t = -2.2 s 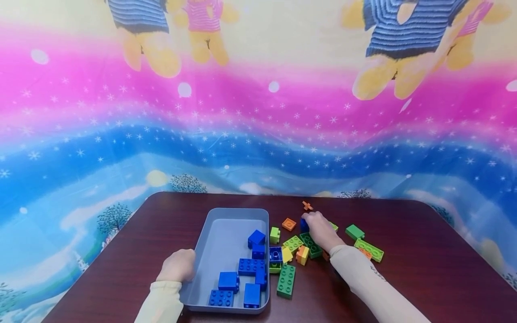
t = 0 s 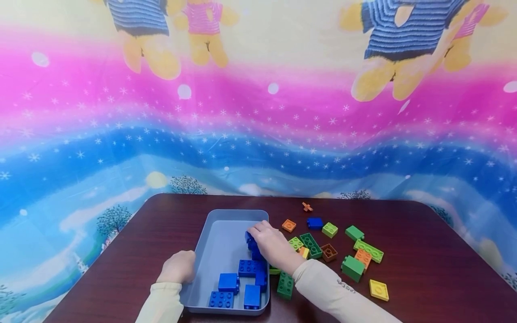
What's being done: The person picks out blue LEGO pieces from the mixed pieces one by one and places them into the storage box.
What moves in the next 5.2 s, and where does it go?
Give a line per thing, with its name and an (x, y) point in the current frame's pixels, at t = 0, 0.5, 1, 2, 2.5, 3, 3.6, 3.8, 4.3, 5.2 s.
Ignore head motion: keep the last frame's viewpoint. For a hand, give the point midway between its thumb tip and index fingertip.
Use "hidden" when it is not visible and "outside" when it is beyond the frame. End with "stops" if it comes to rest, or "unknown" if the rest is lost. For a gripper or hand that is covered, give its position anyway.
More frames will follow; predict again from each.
blue rectangular LEGO brick: (250, 237) (244, 242) (237, 251) (231, 269) (230, 270) (227, 271) stops
right hand: (253, 236) (247, 242) (238, 253) (233, 268) (231, 269) (229, 271) (228, 273) (228, 275) (235, 268) (265, 245)

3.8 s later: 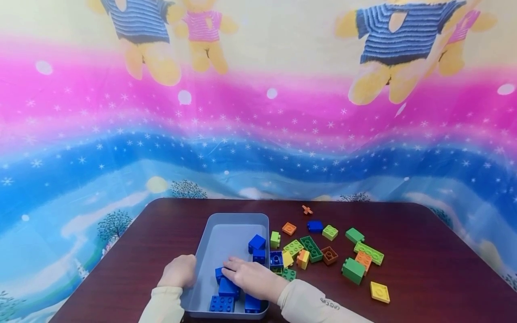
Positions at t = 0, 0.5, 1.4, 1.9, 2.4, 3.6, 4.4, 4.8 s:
right hand: (229, 278) (236, 271) (266, 248) (284, 238) (298, 234) (309, 235) (314, 235) (315, 237)

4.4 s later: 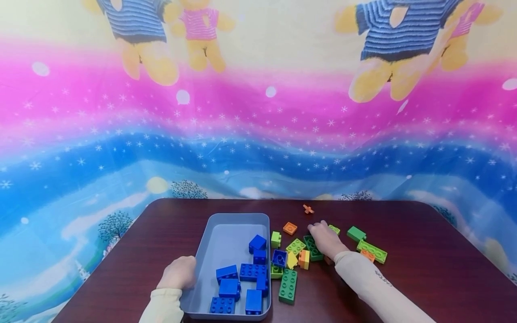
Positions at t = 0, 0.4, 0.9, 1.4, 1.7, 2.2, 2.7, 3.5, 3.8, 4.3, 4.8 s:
blue LEGO block: hidden hidden (313, 230) (307, 231) (300, 232) (286, 239) (276, 250) (262, 273) (260, 280) (256, 283) (254, 283)
right hand: (315, 234) (316, 237) (317, 237) (310, 230) (303, 231) (289, 240) (278, 250) (262, 280) (260, 286) (256, 291) (252, 293)

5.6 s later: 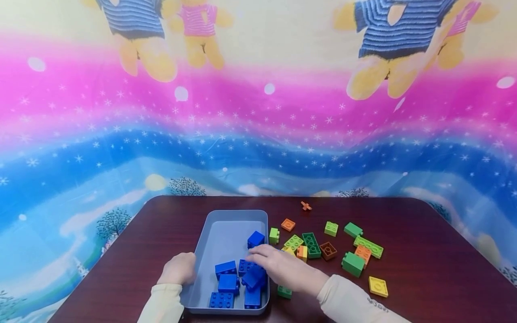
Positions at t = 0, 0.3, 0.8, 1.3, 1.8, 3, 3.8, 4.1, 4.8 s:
blue square LEGO brick: (277, 256) (277, 256) (277, 256) (277, 256) (275, 256) (269, 243) (244, 258) (242, 266) (243, 275)
right hand: (257, 267) (268, 251) (277, 251) (273, 255) (273, 259) (267, 245) (242, 261) (238, 270) (242, 274)

